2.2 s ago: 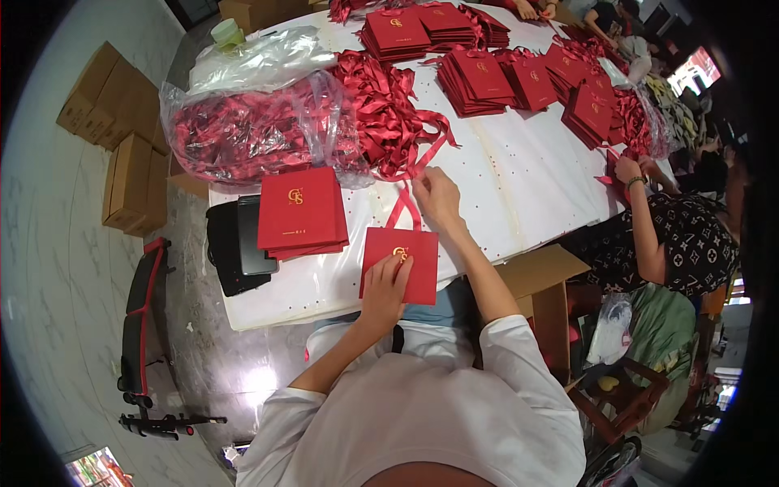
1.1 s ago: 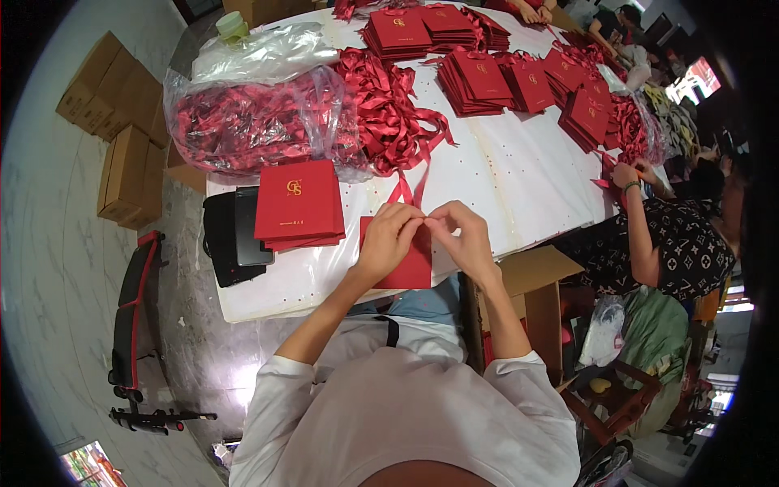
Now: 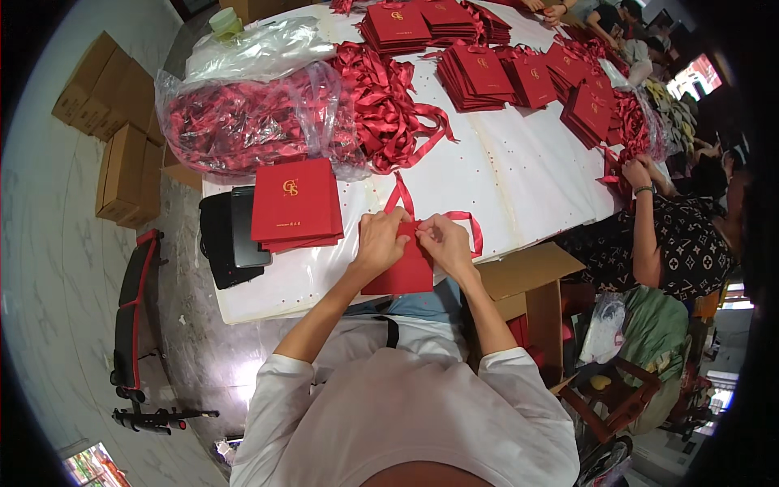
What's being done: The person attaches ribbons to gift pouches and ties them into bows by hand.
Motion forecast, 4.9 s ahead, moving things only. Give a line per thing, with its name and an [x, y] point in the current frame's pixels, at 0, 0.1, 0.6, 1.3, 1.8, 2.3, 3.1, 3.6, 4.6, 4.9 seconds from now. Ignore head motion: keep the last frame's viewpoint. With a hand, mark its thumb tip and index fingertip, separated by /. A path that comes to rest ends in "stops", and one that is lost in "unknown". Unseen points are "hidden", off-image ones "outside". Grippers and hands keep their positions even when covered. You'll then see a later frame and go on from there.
red gift pouch with gold logo: [397, 258] [397, 259] [394, 263] [386, 277] [383, 268] [394, 273] [401, 266] [404, 267] [407, 273] [406, 276]
red satin ribbon: [469, 222] [470, 222] [467, 222] [459, 228] [437, 268] [439, 254] [440, 251] [411, 219] [413, 233] [419, 255]
left hand: [405, 239]/[407, 221] [405, 239]/[407, 223] [400, 242]/[402, 228] [399, 252]/[396, 247] [407, 260]/[407, 253] [405, 247]/[400, 240] [383, 255]/[379, 233] [382, 255]/[381, 238] [386, 243]/[388, 239] [394, 252]/[391, 240]
right hand: [420, 233]/[423, 228] [419, 234]/[423, 230] [417, 240]/[424, 231] [404, 256]/[411, 246] [405, 246]/[405, 248] [438, 199]/[434, 200] [455, 218]/[458, 218] [393, 250]/[402, 244] [394, 251]/[405, 240] [399, 249]/[406, 244]

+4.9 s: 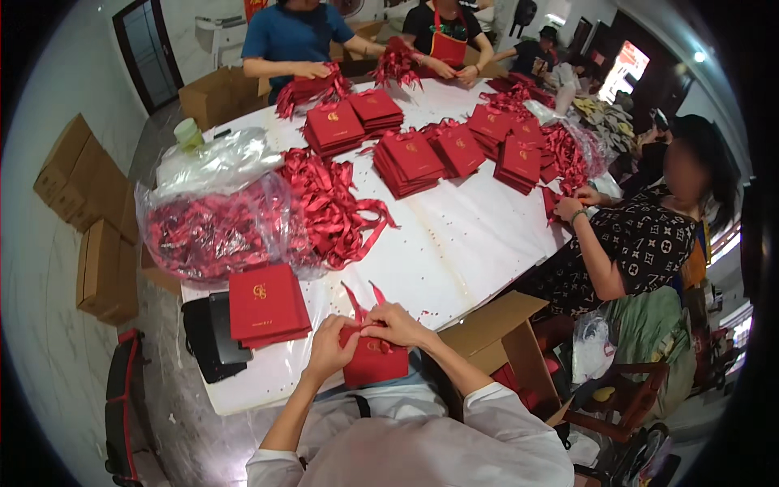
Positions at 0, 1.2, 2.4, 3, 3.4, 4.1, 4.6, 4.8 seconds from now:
red gift pouch with gold logo: [375, 356] [375, 353] [377, 352] [383, 344] [369, 318] [432, 256] stops
red gift pouch with gold logo: [264, 302] [264, 302] [264, 302] [264, 302] [264, 302] [263, 303] [306, 318] [356, 343]
red satin ribbon: [382, 335] [375, 343] [379, 342] [385, 304] [363, 288] [440, 229] stops
left hand: [359, 336]/[355, 326] [354, 324]/[349, 320] [367, 306]/[365, 304] [378, 351]/[368, 321] [367, 324]/[351, 305] [307, 331]/[288, 299] [332, 343]/[345, 321] [383, 368]/[395, 346]
right hand: [364, 333]/[370, 327] [379, 288]/[382, 291] [372, 299]/[372, 300] [393, 261]/[393, 265] [398, 303]/[399, 292] [384, 267]/[382, 252] [386, 308]/[386, 304] [413, 320]/[407, 318]

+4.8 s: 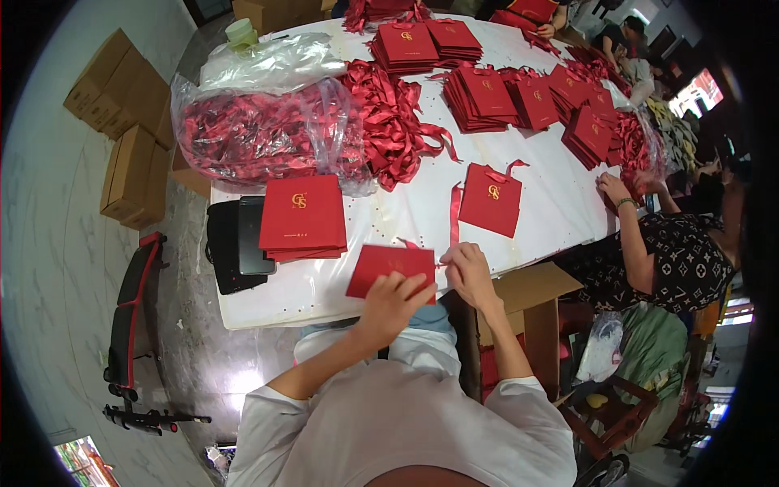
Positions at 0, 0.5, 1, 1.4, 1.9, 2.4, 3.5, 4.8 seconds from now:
red gift pouch with gold logo: [392, 274] [392, 289] [395, 288] [394, 289] [393, 293] [384, 287] [394, 274] [395, 274]
red satin ribbon: [454, 231] [451, 230] [456, 227] [456, 232] [457, 237] [446, 264] [432, 294] [411, 246]
left hand: [413, 307]/[432, 286] [418, 325]/[425, 303] [407, 282]/[404, 250] [405, 271]/[406, 259] [405, 274]/[407, 264] [409, 278]/[412, 271] [405, 243]/[403, 229] [384, 282]/[377, 267]
right hand: [453, 263]/[448, 259] [403, 244]/[408, 239] [424, 257]/[429, 251] [414, 269]/[427, 266] [411, 269]/[420, 262] [417, 269]/[416, 270] [418, 274]/[424, 275] [401, 271]/[402, 264]

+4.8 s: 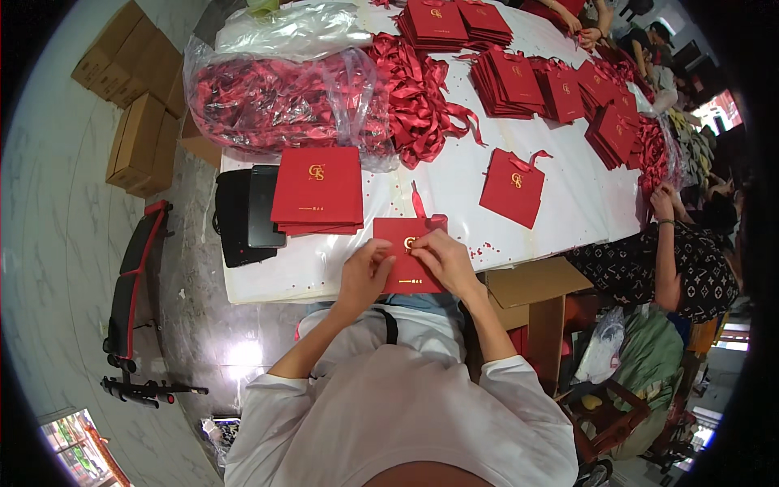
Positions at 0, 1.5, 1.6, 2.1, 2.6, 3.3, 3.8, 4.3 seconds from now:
red gift pouch with gold logo: [410, 256] [428, 261] [427, 261] [416, 273] [414, 279] [413, 277] [410, 275] [406, 276]
red satin ribbon: [428, 228] [437, 230] [437, 231] [422, 258] [427, 251] [428, 254] [428, 237] [422, 241]
left hand: [398, 262]/[391, 247] [406, 239]/[401, 233] [406, 240]/[400, 233] [412, 251]/[410, 243] [413, 255]/[409, 249] [411, 251]/[411, 244] [404, 238]/[396, 230] [403, 227]/[396, 224]
right hand: [417, 253]/[418, 245] [410, 248]/[414, 237] [412, 249]/[415, 238] [419, 238]/[420, 241] [424, 217]/[422, 223] [412, 238]/[410, 244] [442, 209]/[440, 211] [421, 213]/[431, 215]

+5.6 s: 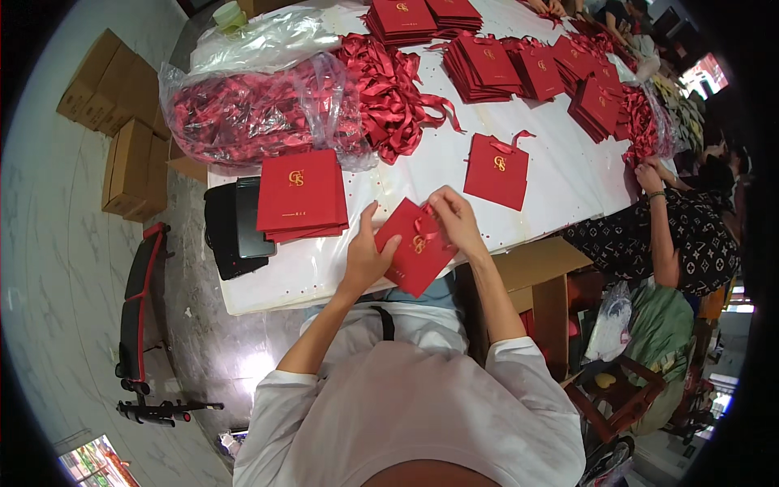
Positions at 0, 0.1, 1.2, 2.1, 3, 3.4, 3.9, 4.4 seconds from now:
red gift pouch with gold logo: [415, 247] [419, 246] [496, 171] stops
red gift pouch with gold logo: [298, 190] [298, 190] [385, 261] [389, 250] [391, 249] [390, 249] [394, 249] [402, 254]
red satin ribbon: [427, 224] [435, 224] [510, 145] stops
red satin ribbon: hidden hidden [391, 153] [437, 222] [437, 220] [440, 222] [474, 244] [444, 217]
left hand: [396, 239]/[385, 215] [399, 251]/[390, 228] [396, 292]/[407, 251] [426, 285]/[412, 243] [417, 272]/[410, 237] [411, 261]/[405, 227] [408, 250]/[400, 220] [404, 243]/[397, 213]
right hand: [430, 199]/[428, 207] [437, 193]/[435, 203] [391, 167]/[400, 162] [448, 248]/[461, 236] [436, 251]/[438, 243] [440, 251]/[442, 246] [561, 249]/[565, 243] [415, 227]/[420, 224]

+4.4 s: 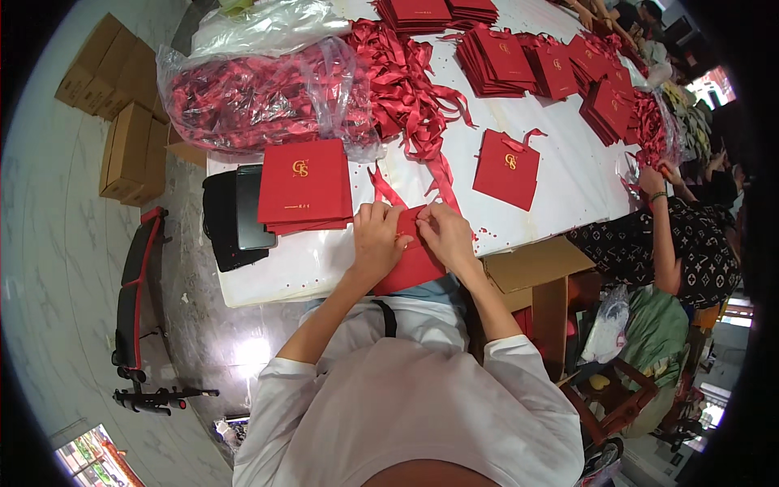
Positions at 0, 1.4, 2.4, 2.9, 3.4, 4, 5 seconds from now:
red satin ribbon: [450, 213] [455, 259] [435, 234] [416, 253] [423, 228] [431, 217] [429, 227]
left hand: [408, 238]/[402, 207] [417, 247]/[420, 241] [422, 238]/[414, 220] [388, 269]/[388, 268] [380, 257]/[374, 246] [391, 241]/[383, 217] [394, 232]/[387, 226]
right hand: [420, 222]/[426, 220] [421, 235]/[426, 242] [418, 223]/[421, 230] [436, 229]/[446, 219] [391, 259]/[391, 248] [403, 232]/[411, 229] [400, 235]/[402, 222]

